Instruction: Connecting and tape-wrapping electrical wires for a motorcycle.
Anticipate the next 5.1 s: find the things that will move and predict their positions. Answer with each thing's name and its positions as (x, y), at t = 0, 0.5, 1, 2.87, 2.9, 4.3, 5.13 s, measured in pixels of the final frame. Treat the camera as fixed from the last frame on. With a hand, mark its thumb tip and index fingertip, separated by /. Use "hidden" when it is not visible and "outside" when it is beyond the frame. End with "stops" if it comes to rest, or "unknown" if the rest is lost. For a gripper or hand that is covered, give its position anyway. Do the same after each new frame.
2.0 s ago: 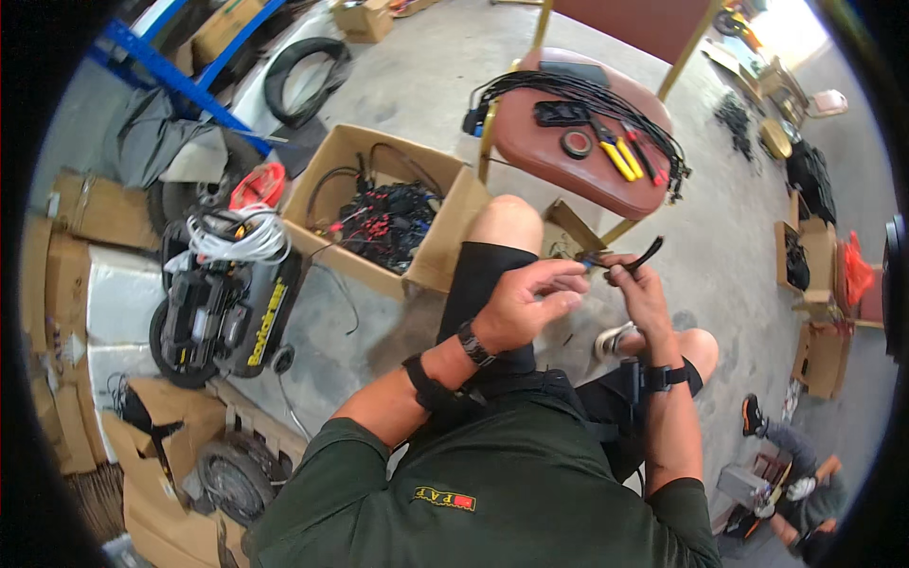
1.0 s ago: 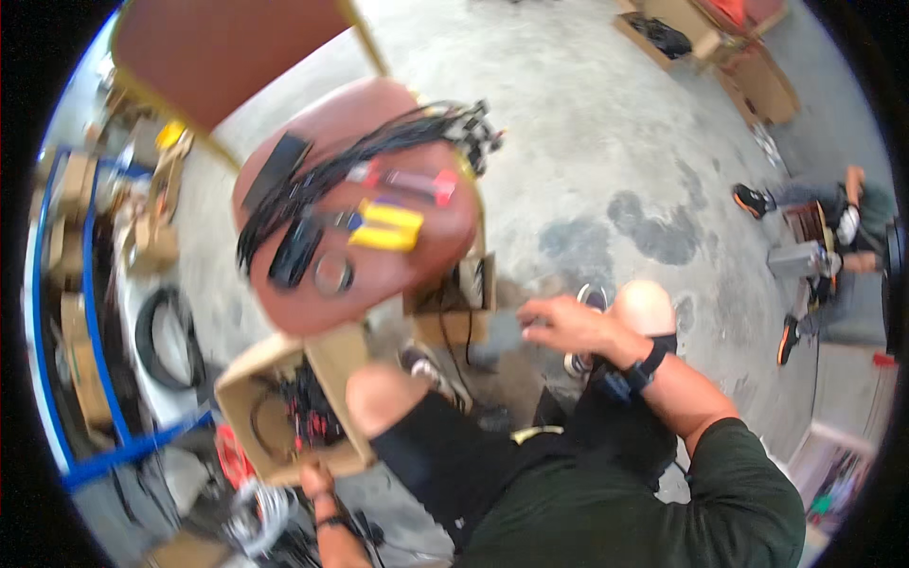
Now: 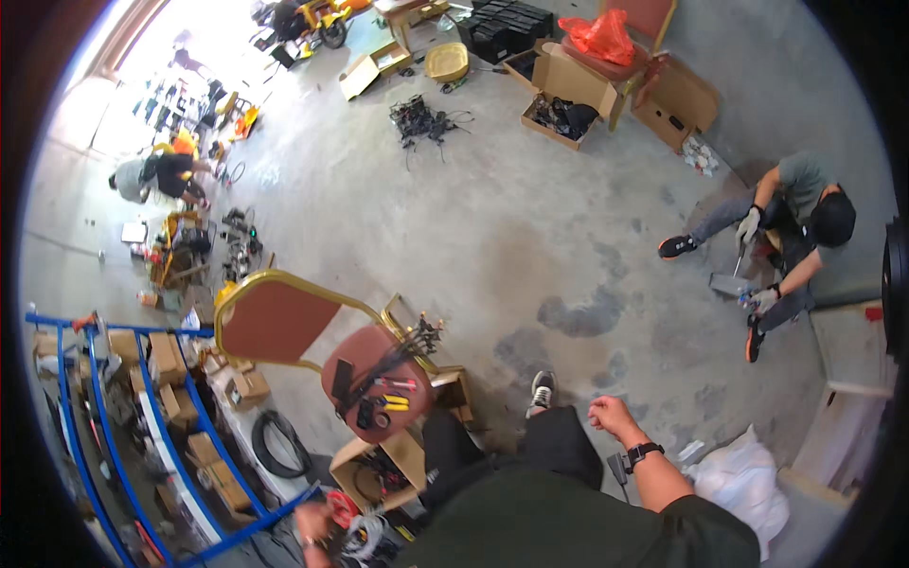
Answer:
black cable with metal latch and blue plug: hidden (460, 239) hidden (267, 99) (264, 97) (278, 36) (300, 16)
left hand: (330, 517)/(328, 518) (422, 351)/(426, 343) (396, 221)/(403, 222) (212, 163)/(213, 165) (211, 163)/(213, 164) (243, 71)/(244, 73) (274, 34)/(274, 34)
right hand: (589, 408)/(586, 408) (561, 259)/(535, 274) (464, 183)/(462, 186) (311, 57)/(310, 59) (305, 55)/(305, 57) outside outside

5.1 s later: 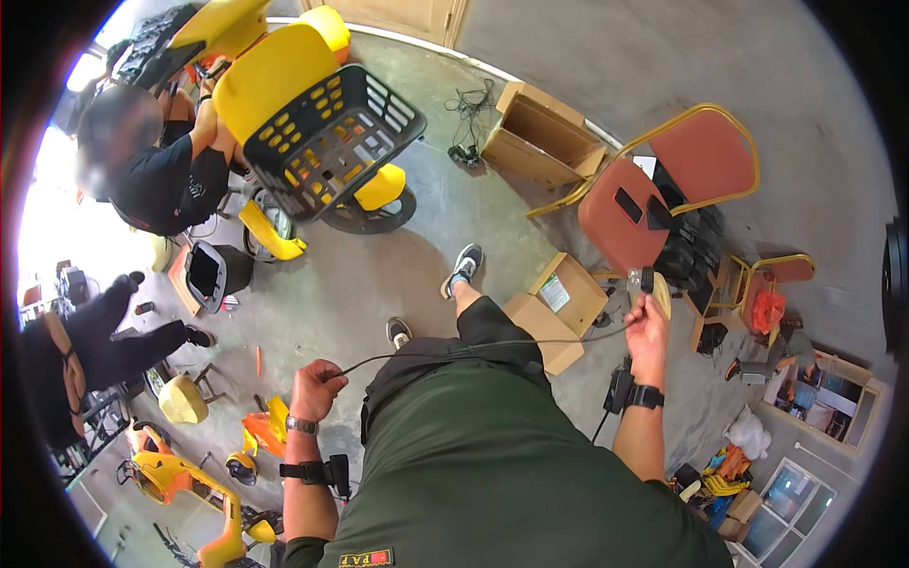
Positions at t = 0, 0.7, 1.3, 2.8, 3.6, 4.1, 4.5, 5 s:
black cable with metal latch and blue plug: (486, 344) (520, 181) (455, 162) (458, 199) stops
black cable with metal latch and blue plug: hidden hidden hidden (464, 147) (473, 161) (465, 163) stops
left hand: (344, 380)/(340, 378) (434, 225)/(428, 230) (458, 160)/(477, 173) (483, 218)/(498, 225) stops
right hand: (649, 295)/(645, 293) (591, 117)/(583, 119) (471, 165)/(459, 157) (464, 155)/(468, 155) (467, 170)/(471, 173) (468, 171)/(469, 174) stops

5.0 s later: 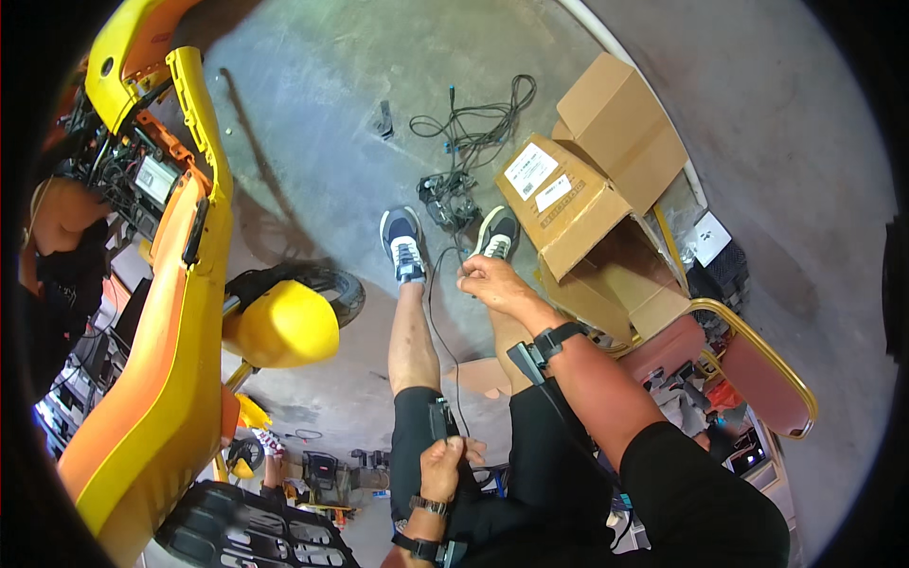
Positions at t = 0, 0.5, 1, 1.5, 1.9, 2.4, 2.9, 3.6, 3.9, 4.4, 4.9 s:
black cable with metal latch and blue plug: (442, 345) (455, 341) (456, 366) (462, 441) (436, 426) (419, 478) hidden outside outside outside outside
black cable with metal latch and blue plug: (459, 253) (479, 334) (501, 428) (653, 491) (706, 512) outside outside outside outside outside outside
left hand: (456, 438)/(472, 443) (451, 380)/(456, 366) (460, 449)/(457, 429) (459, 486)/(471, 472) (431, 469)/(442, 454) (429, 498)/(440, 481) unknown
right hand: (466, 285)/(463, 279) (474, 399)/(467, 406) (570, 371)/(552, 388) unknown

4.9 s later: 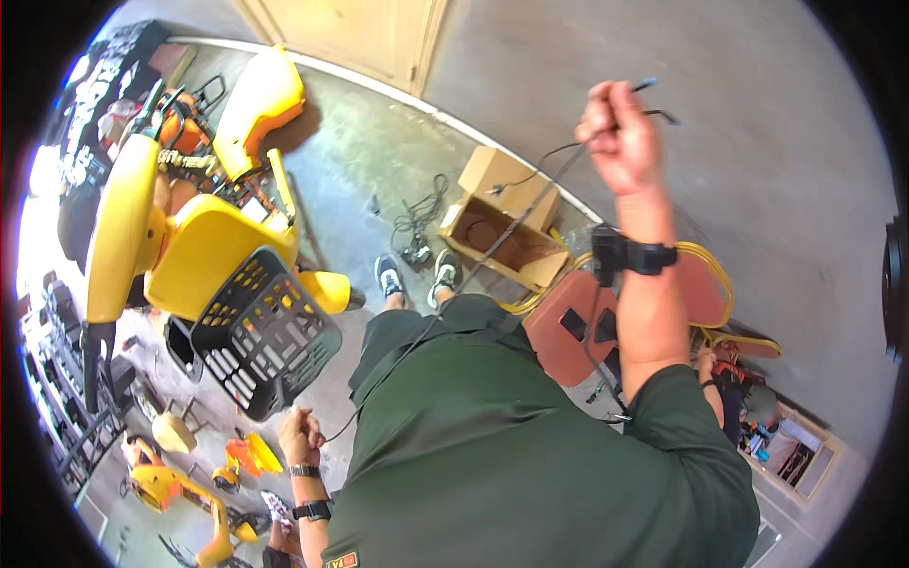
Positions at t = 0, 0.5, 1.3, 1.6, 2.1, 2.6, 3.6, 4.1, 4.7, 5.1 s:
black cable with metal latch and blue plug: (462, 284) (469, 255) (391, 349) (398, 344) (430, 359) (434, 345) (383, 369) (377, 345) (359, 255) (349, 249)
black cable with metal latch and blue plug: (466, 280) (485, 134) (415, 346) (413, 339) (446, 353) (440, 328) (406, 335) (397, 314) (350, 244) (335, 234)
black branched cable with metal latch: (418, 220) (418, 220) (418, 220) (418, 220) (418, 220) (418, 220) (416, 220) (402, 204) (481, 142) (494, 133)
left hand: (291, 407)/(306, 412) (363, 356)/(365, 374) (410, 316)/(392, 277) (418, 327)/(418, 311) (435, 351)/(438, 334) (429, 354)/(437, 336) (405, 400)/(411, 407) (407, 372)/(407, 388) (372, 250)/(385, 247) (383, 250)/(384, 232)
right hand: (626, 86)/(598, 95) (698, 61)/(611, 54) (379, 364)/(389, 350) (380, 355)/(387, 339) (411, 361)/(392, 341) (403, 358)/(385, 341) (411, 255)/(424, 246) (421, 221)/(417, 228) (480, 153)/(447, 178) (439, 225)/(396, 246)

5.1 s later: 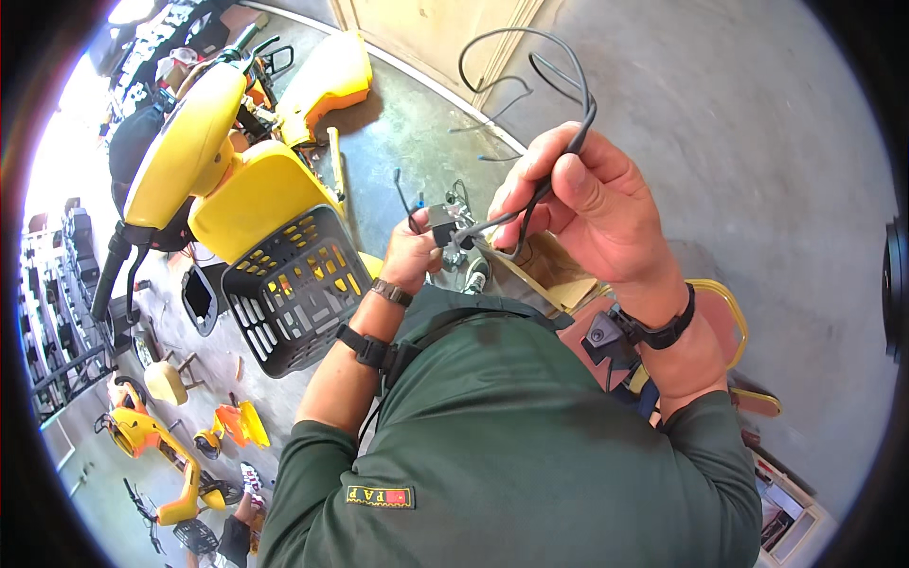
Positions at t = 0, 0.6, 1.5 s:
black cable with metal latch and blue plug: (415, 220) (360, 237) (372, 219)
black cable with metal latch and blue plug: (405, 203) (339, 226) (354, 209)
black branched cable with metal latch: (579, 135) (668, 213) (649, 193)
left hand: (448, 227)/(450, 211) (414, 251)/(402, 210) (428, 237)/(415, 202)
right hand: (579, 162)/(535, 176) (680, 233)/(637, 233) (645, 196)/(600, 203)

